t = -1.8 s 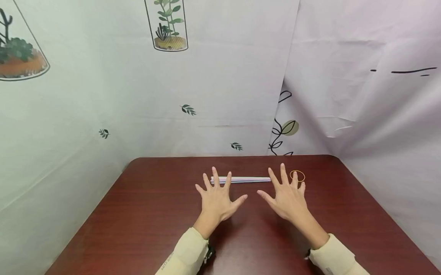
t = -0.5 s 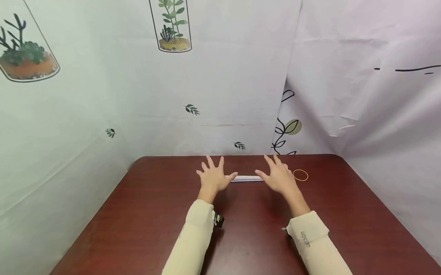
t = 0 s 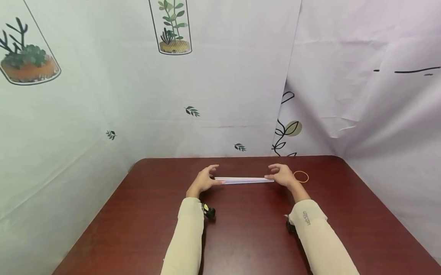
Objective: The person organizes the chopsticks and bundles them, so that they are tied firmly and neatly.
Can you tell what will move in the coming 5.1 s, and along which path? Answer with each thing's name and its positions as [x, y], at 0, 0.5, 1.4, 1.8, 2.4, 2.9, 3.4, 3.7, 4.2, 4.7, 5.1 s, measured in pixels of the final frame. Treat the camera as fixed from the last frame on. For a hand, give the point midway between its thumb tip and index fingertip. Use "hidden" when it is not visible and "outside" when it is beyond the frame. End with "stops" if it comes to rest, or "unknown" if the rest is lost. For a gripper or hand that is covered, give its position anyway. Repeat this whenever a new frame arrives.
left hand: [217, 174] [218, 181] [220, 183] [219, 183] [220, 185] [220, 184] [221, 188] [221, 187] [221, 185] stops
right hand: [265, 173] [269, 180] [268, 182] [268, 183] stops

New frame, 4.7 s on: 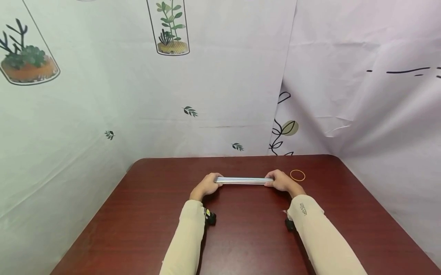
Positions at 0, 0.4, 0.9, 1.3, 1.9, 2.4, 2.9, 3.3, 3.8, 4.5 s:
bunch of pastel chopsticks: [245, 181] [244, 179] [243, 175] [244, 173] [243, 169] [243, 167] [243, 167] [244, 166] [245, 164] [246, 163]
left hand: [219, 183] [219, 181] [218, 179] [221, 176] [220, 170] [219, 169] [219, 168] [220, 167] [221, 166] [224, 163]
right hand: [263, 185] [262, 184] [259, 176] [260, 174] [261, 169] [260, 167] [259, 167] [255, 166] [261, 165] [257, 165]

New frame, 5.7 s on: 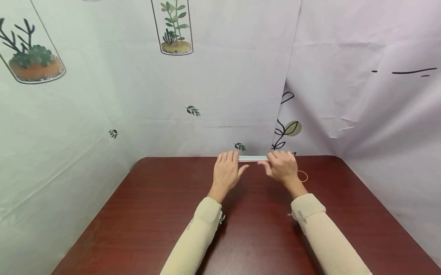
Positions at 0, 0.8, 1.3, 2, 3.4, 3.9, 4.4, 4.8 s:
left hand: [239, 160] [235, 161] [235, 161] [236, 157] [233, 161] [235, 161] [232, 161] [228, 159]
right hand: [263, 162] [260, 157] [259, 156] [261, 154] [286, 135] [277, 141] [281, 142] [294, 159]

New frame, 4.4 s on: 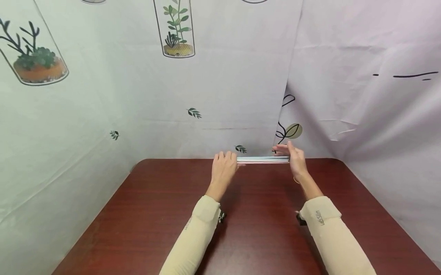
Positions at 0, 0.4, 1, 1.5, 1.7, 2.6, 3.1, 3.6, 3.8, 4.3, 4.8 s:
bunch of pastel chopsticks: [253, 160] [248, 156] [249, 156] [249, 152] [249, 151] stops
yellow rubber band: [297, 180] [297, 180] [299, 179] [299, 173] [299, 163] [281, 143] [271, 141] [270, 142] [270, 144] [271, 145] [276, 145]
left hand: [233, 163] [229, 161] [228, 159] [228, 157] [227, 156] [230, 153] [231, 152] [231, 153] stops
right hand: [282, 144] [295, 161] [305, 183] [301, 164] [298, 154] [275, 141] [267, 140] [266, 141] [265, 144] [265, 145] [272, 141]

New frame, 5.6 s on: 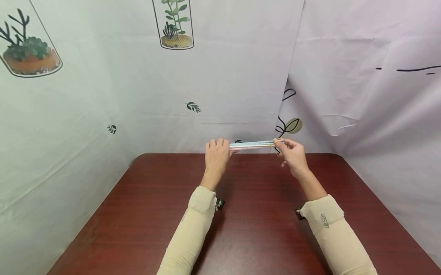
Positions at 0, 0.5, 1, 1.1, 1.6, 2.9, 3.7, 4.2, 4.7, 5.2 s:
yellow rubber band: [274, 144] [271, 146] [271, 147] [271, 147] [268, 147] [274, 147] [278, 148] [280, 151] stops
right hand: [274, 141] [269, 145] [268, 143] [268, 143] [264, 144] [271, 145] [275, 144] [279, 146] [279, 152] [278, 154]

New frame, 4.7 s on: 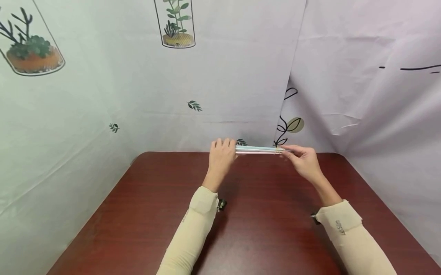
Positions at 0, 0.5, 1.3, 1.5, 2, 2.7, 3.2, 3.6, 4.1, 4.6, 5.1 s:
yellow rubber band: [280, 150] [278, 152] [280, 152] [279, 152] [277, 150] [272, 154] [268, 154] [265, 156] [266, 154] [263, 156] [257, 156]
left hand: [233, 150] [232, 153] [234, 150] [233, 146] [232, 147] [234, 148] [238, 150] [240, 151] [240, 152] [240, 154] [244, 156]
right hand: [281, 151] [280, 153] [279, 152] [279, 151] [277, 150] [267, 156] [265, 158] stops

